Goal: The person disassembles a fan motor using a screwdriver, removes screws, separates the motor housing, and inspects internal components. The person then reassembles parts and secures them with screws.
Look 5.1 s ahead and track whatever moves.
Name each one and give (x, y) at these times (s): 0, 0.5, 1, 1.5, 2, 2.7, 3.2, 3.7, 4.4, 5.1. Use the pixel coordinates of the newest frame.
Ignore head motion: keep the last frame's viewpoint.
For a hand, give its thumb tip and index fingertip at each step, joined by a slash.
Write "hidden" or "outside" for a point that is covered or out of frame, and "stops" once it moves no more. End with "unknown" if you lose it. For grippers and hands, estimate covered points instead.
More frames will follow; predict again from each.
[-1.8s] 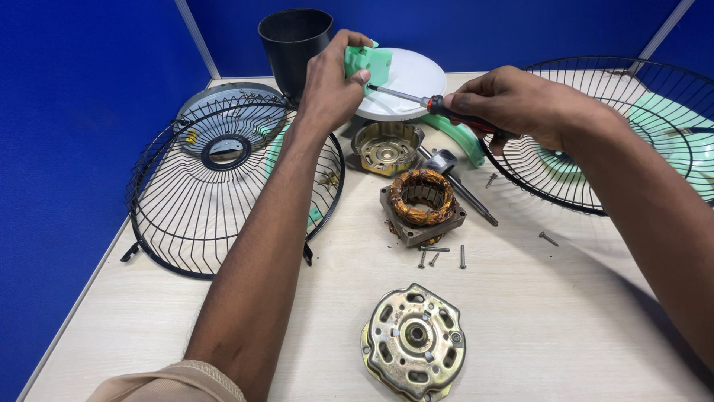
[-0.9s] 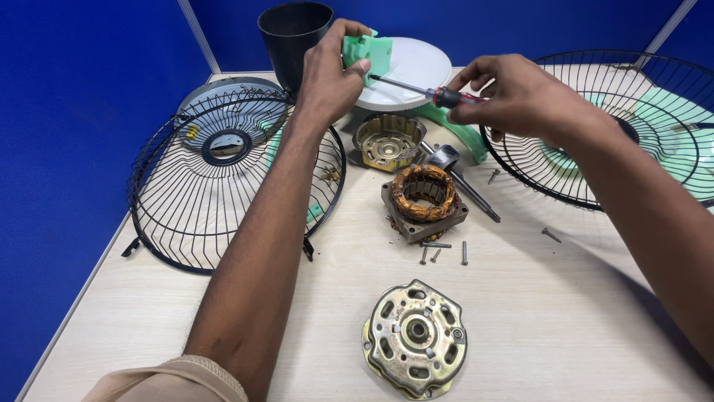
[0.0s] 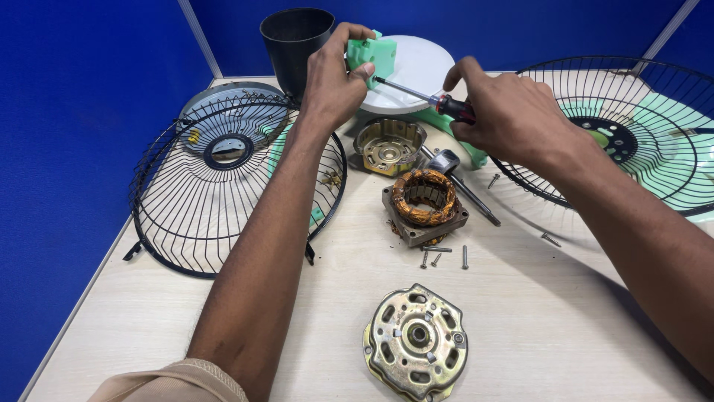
white round fan base with green bracket: (396, 70) (394, 71) (394, 70) (396, 72) (394, 69) (400, 76) (398, 82) (395, 88) stops
left hand: (371, 67)/(369, 39) (369, 66)/(369, 38) (369, 66)/(367, 37) (369, 66)/(367, 38) (369, 64)/(366, 36) (368, 69)/(368, 43) (372, 73)/(369, 48) (373, 79)/(370, 53) stops
right hand: (456, 133)/(461, 88) (448, 126)/(454, 109) (446, 106)/(449, 122) (449, 123)/(474, 92) (449, 126)/(468, 98) (446, 134)/(464, 101) (450, 137)/(465, 104) (437, 119)/(456, 109) stops

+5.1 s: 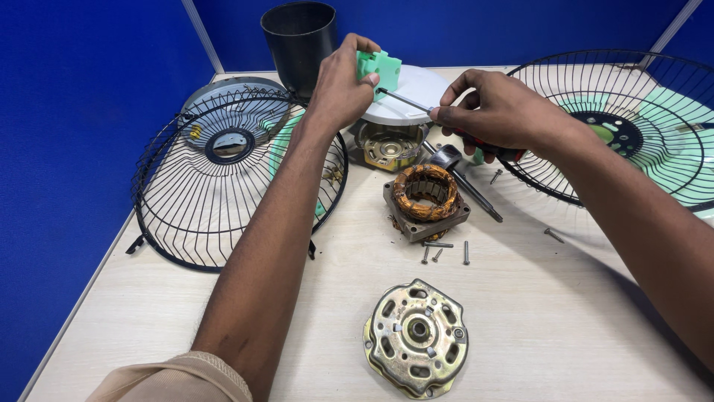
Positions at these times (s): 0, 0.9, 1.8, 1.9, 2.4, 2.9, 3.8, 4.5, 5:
left hand: (374, 78)/(371, 55) (379, 80)/(372, 57) (377, 81)/(374, 54) (375, 80)/(380, 53) (374, 80)/(380, 58) (374, 80)/(380, 59) (376, 102)/(378, 57) stops
right hand: (437, 116)/(456, 107) (453, 134)/(455, 110) (453, 129)/(456, 117) (445, 129)/(457, 113) (463, 125)/(459, 114) (452, 122)/(469, 103) (456, 125)/(466, 115) (444, 111)/(453, 123) (446, 112)/(455, 119)

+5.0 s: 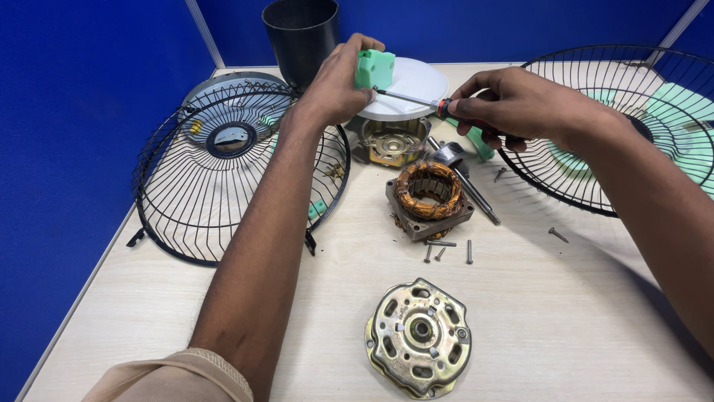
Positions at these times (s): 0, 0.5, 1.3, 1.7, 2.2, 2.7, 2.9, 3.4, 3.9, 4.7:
right hand: (449, 107)/(459, 114) (449, 107)/(459, 114) (453, 105)/(458, 110) (454, 104)/(456, 111) (457, 132)/(469, 99) (455, 123)/(472, 103) (460, 135)/(478, 100) (454, 129)/(470, 110) (452, 112)/(463, 116) (462, 116)/(468, 110)

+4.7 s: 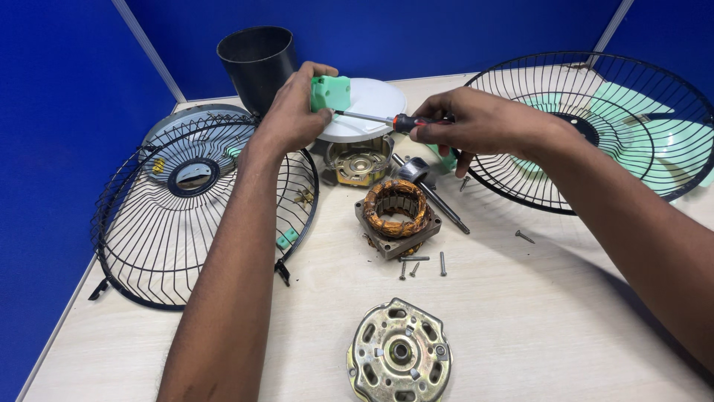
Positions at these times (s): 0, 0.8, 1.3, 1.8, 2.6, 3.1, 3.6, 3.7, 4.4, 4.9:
left hand: (330, 117)/(330, 76) (331, 114)/(331, 76) (332, 113)/(331, 76) (332, 113)/(330, 75) (333, 114)/(331, 76) (331, 114)/(330, 76) (330, 113)/(329, 75) (331, 113)/(330, 77) (332, 112)/(331, 74) (339, 97)/(334, 72)
right hand: (418, 134)/(425, 127) (422, 143)/(432, 112) (413, 122)/(418, 143) (401, 135)/(415, 115) (406, 144)/(419, 142) (410, 122)/(413, 140) (413, 147)/(426, 118) (403, 144)/(422, 117) (419, 147)/(431, 115) (415, 131)/(421, 107)

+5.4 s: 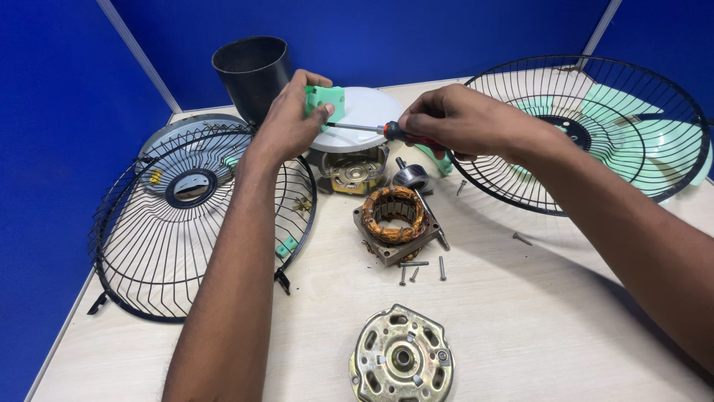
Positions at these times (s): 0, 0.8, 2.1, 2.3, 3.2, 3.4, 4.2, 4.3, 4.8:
red and black screwdriver: (393, 131) (395, 133) (407, 136) (408, 134) (408, 136) stops
left hand: (331, 107)/(324, 89) (331, 115)/(326, 86) (334, 119)/(324, 76) (336, 124)/(335, 81) (328, 130)/(335, 115) stops
right hand: (402, 131)/(408, 133) (402, 143)/(407, 125) (416, 143)/(415, 128) (416, 142)/(418, 128) (417, 146)/(419, 127) (417, 148)/(418, 129) (418, 148)/(418, 129) stops

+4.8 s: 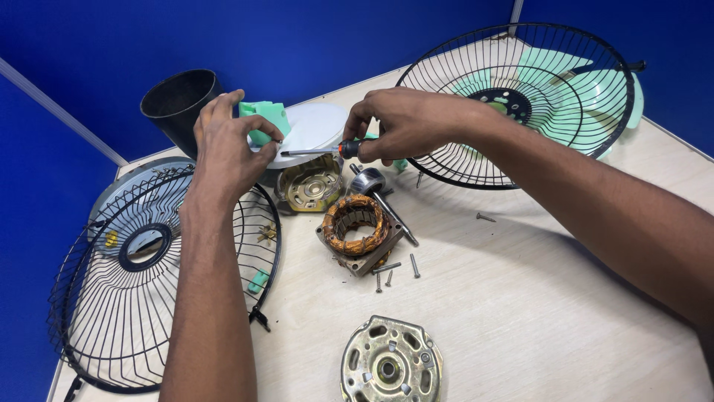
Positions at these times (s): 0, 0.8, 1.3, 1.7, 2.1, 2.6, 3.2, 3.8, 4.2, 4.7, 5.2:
red and black screwdriver: (349, 148) (348, 150) (347, 150) (347, 153) (346, 155) (343, 145) (424, 130) (432, 121) (431, 123) (426, 128) (426, 128)
small metal screw: (276, 142) (278, 128) (260, 102) (259, 105) (250, 100) (244, 91) (326, 151) (389, 196) stops
left hand: (275, 151)/(277, 136) (278, 138)/(276, 128) (259, 107)/(255, 99) (258, 109)/(253, 102) (251, 105)/(246, 97) (253, 99)/(243, 87) (370, 141)/(374, 126) (274, 95)/(278, 83) (271, 113)/(214, 92) (274, 130)/(239, 101) (293, 135)/(251, 98)
right hand: (364, 157)/(359, 136) (362, 161)/(356, 140) (360, 162)/(356, 137) (361, 165)/(355, 138) (361, 170)/(354, 142) (348, 151)/(350, 132) (437, 126)/(430, 114) (442, 115)/(439, 101) (439, 121)/(436, 106) (436, 126)/(433, 110) (434, 125)/(434, 112)

